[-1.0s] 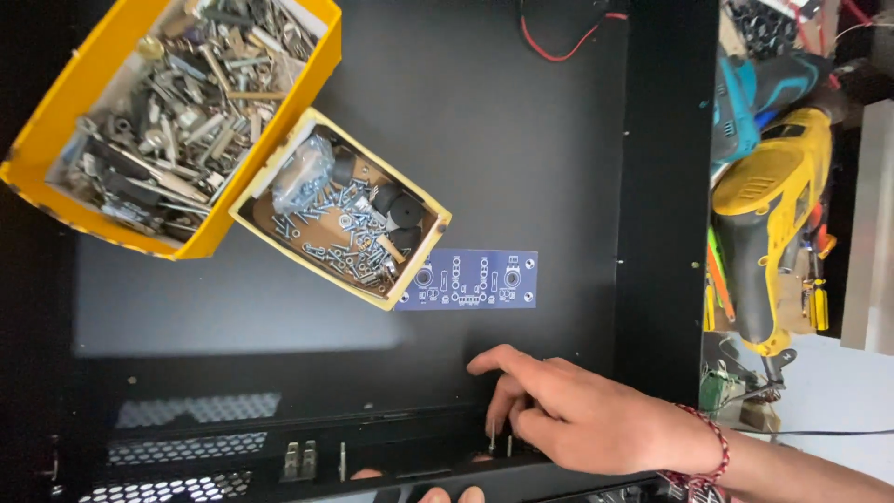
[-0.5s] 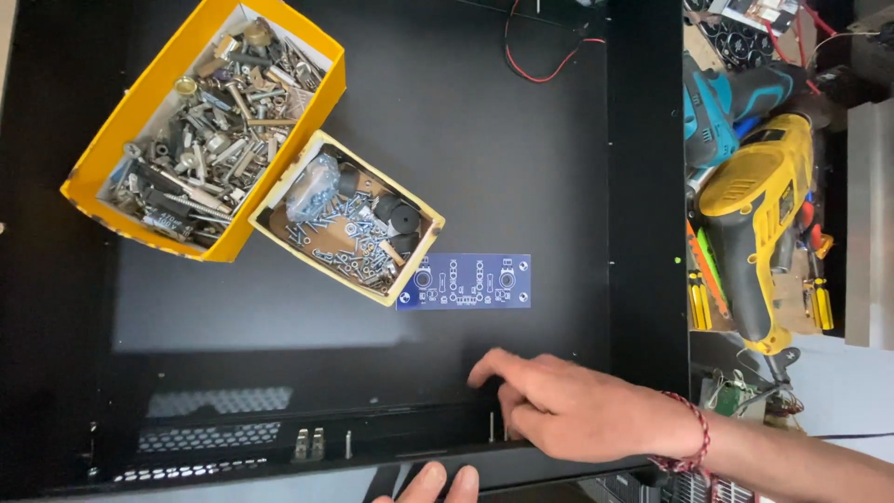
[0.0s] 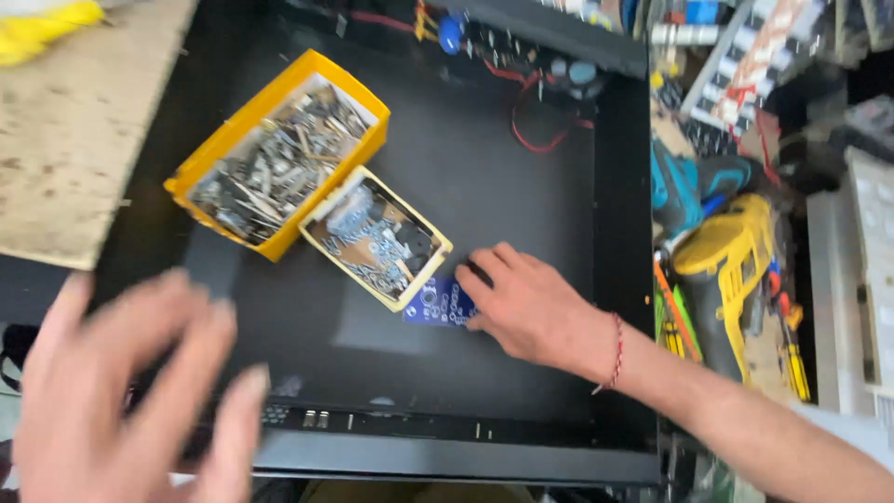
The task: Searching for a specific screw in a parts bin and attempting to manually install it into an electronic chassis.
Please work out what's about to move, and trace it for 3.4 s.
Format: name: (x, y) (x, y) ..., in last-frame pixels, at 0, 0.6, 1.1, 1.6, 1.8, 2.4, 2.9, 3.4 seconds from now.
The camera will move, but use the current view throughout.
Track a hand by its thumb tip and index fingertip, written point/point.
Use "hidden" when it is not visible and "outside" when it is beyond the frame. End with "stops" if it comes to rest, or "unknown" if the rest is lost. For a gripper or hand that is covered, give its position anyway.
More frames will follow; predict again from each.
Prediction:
yellow box of screws and metal parts: (279, 156) (279, 156) (279, 156) (289, 163) (289, 165) (254, 72) outside outside
small blue circuit board: (447, 300) (521, 267) (403, 237) (404, 247) (391, 242) (420, 230) (415, 221) (423, 219)
small cream box of screws: (376, 239) (376, 239) (376, 239) (376, 239) (370, 247) (409, 242) stops
left hand: (264, 381)/(243, 333) (334, 209)/(318, 205) (315, 201)/(318, 211) (230, 147)/(246, 131) (243, 149)/(251, 144) (172, 73)/(180, 58) outside (8, 99)/outside
right hand: (470, 326)/(464, 277) (519, 274)/(521, 268) (413, 238)/(420, 213) (415, 232)/(444, 244) (373, 283)/(420, 224) (409, 273)/(435, 213) (426, 263)/(439, 196) (415, 252)/(451, 231)

